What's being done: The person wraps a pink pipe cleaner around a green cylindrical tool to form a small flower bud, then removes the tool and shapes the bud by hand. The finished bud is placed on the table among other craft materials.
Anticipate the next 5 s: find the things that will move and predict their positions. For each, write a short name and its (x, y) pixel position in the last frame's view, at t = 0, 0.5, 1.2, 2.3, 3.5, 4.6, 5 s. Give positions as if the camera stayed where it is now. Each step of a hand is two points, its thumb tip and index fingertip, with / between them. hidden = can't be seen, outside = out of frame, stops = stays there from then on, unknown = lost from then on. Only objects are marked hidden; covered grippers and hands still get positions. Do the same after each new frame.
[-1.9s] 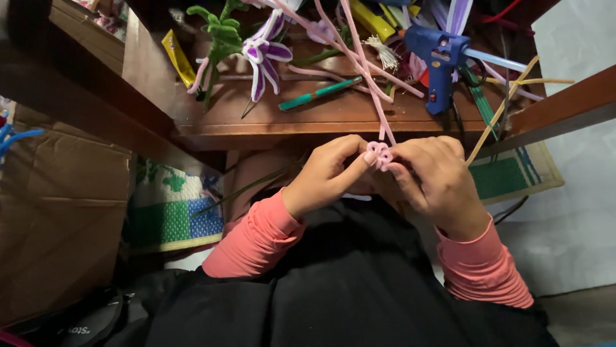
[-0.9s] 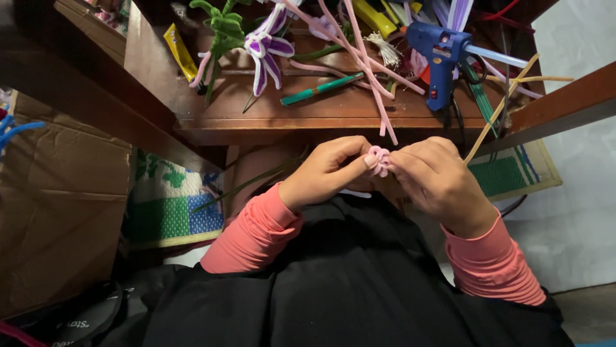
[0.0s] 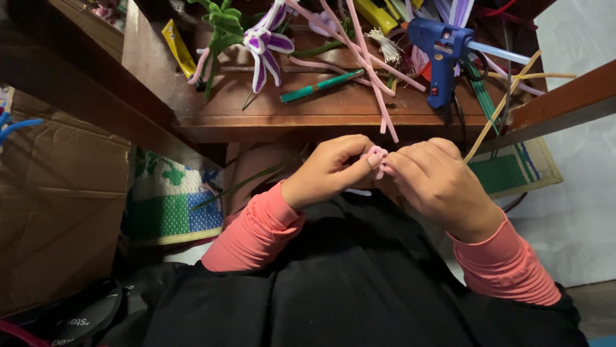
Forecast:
small pink pipe cleaner flower: (378, 161) (380, 161) (379, 153) (378, 166) (372, 145) (379, 171) (380, 161)
left hand: (381, 154)/(376, 167) (380, 154)/(378, 165) (367, 148)/(374, 160) (381, 161)/(374, 179) (369, 146)/(371, 151) (381, 164)/(377, 182) (378, 160)/(377, 168)
right hand: (386, 170)/(384, 155) (393, 167)/(387, 156) (386, 162)/(390, 154) (386, 174)/(387, 159) (380, 158)/(384, 149) (395, 174)/(383, 165) (433, 143)/(403, 148)

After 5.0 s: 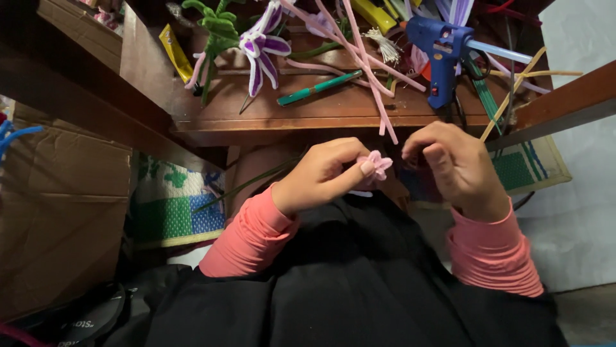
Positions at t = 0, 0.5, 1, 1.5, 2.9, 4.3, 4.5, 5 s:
small pink pipe cleaner flower: (376, 165) (372, 161) (372, 151) (373, 149) (371, 136) (371, 136) (367, 134) (362, 136)
left hand: (374, 164)/(374, 172) (373, 166)/(369, 171) (373, 159)/(368, 159) (371, 155)/(373, 158) (368, 145)/(364, 144) (366, 143)/(364, 140) (361, 140)/(360, 138) (361, 140)/(360, 129)
right hand: (430, 146)/(401, 150) (380, 156)/(381, 168) (377, 146)/(384, 158) (377, 147)/(383, 150) (375, 132)/(378, 146) (376, 136)/(378, 146) (393, 126)/(388, 138) (371, 135)/(377, 139)

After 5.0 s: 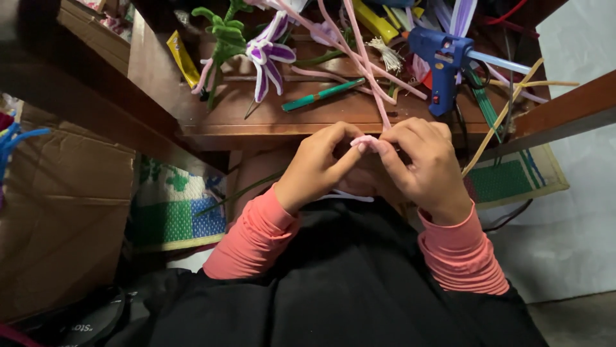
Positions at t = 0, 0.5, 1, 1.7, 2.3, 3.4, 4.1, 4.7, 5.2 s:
left hand: (364, 146)/(363, 136) (371, 146)/(368, 140) (362, 135)/(363, 131) (367, 145)/(366, 134) (368, 135)/(367, 129) (364, 132)/(365, 132) (367, 145)/(371, 136) (371, 143)/(372, 135) (363, 134)/(364, 119)
right hand: (374, 142)/(380, 145) (377, 143)/(378, 153) (377, 141)/(378, 142) (375, 142)/(380, 142) (387, 131)/(384, 142) (397, 127)/(393, 135) (374, 136)/(378, 135) (373, 136)/(374, 137) (370, 147)/(368, 127)

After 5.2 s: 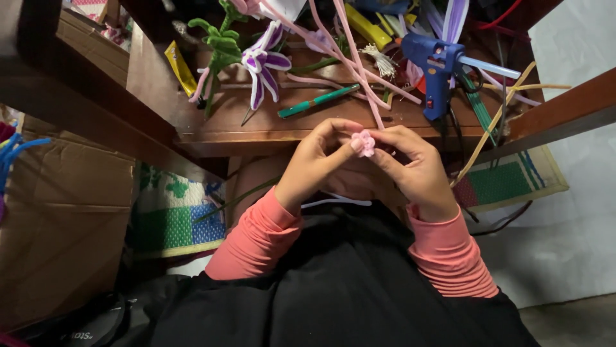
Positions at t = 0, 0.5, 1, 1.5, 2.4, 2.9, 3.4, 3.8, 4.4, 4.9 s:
small pink pipe cleaner flower: (363, 144) (364, 147) (365, 147) (364, 151) (366, 147) (363, 134) (341, 115) (327, 99) (357, 102) (357, 102)
bent pink pipe cleaner: (345, 61) (345, 61) (345, 61) (345, 61) (345, 61) (345, 61) (345, 61) (328, 18) (361, 35) (336, 72)
left hand: (358, 137)/(359, 122) (365, 147)/(358, 120) (364, 150)/(363, 137) (366, 152)/(366, 144) (369, 153)/(367, 145) (364, 140)/(361, 130) (342, 116)/(342, 107) (321, 96)/(321, 87) (353, 100)/(353, 92) (368, 83)/(361, 56)
right hand: (365, 150)/(363, 131) (367, 155)/(367, 134) (374, 146)/(373, 144) (368, 148)/(369, 144) (369, 141)/(374, 144) (371, 142)/(374, 143) (384, 96)/(386, 100) (360, 60)/(366, 63) (414, 101)/(411, 98) (386, 140)/(380, 135)

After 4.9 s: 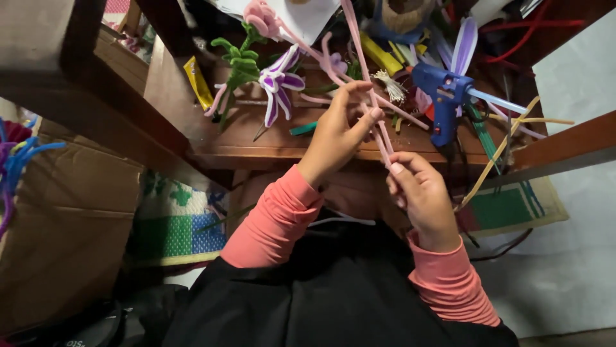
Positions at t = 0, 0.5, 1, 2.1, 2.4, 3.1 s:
green pen: (306, 128) (306, 128) (344, 114) (339, 106) (375, 142) (387, 150)
bent pink pipe cleaner: (354, 100) (348, 92) (377, 62) (342, 158) (368, 167) (380, 177)
left hand: (380, 108)/(375, 82) (361, 106)/(363, 89) (338, 126)/(335, 108) (329, 117)/(340, 110) (368, 151)/(369, 148) (369, 165)/(380, 146)
right hand: (394, 164)/(389, 158) (392, 178)/(385, 173) (396, 116)/(412, 101) (387, 200)/(380, 193) (369, 170)/(368, 151) (380, 171)/(380, 174)

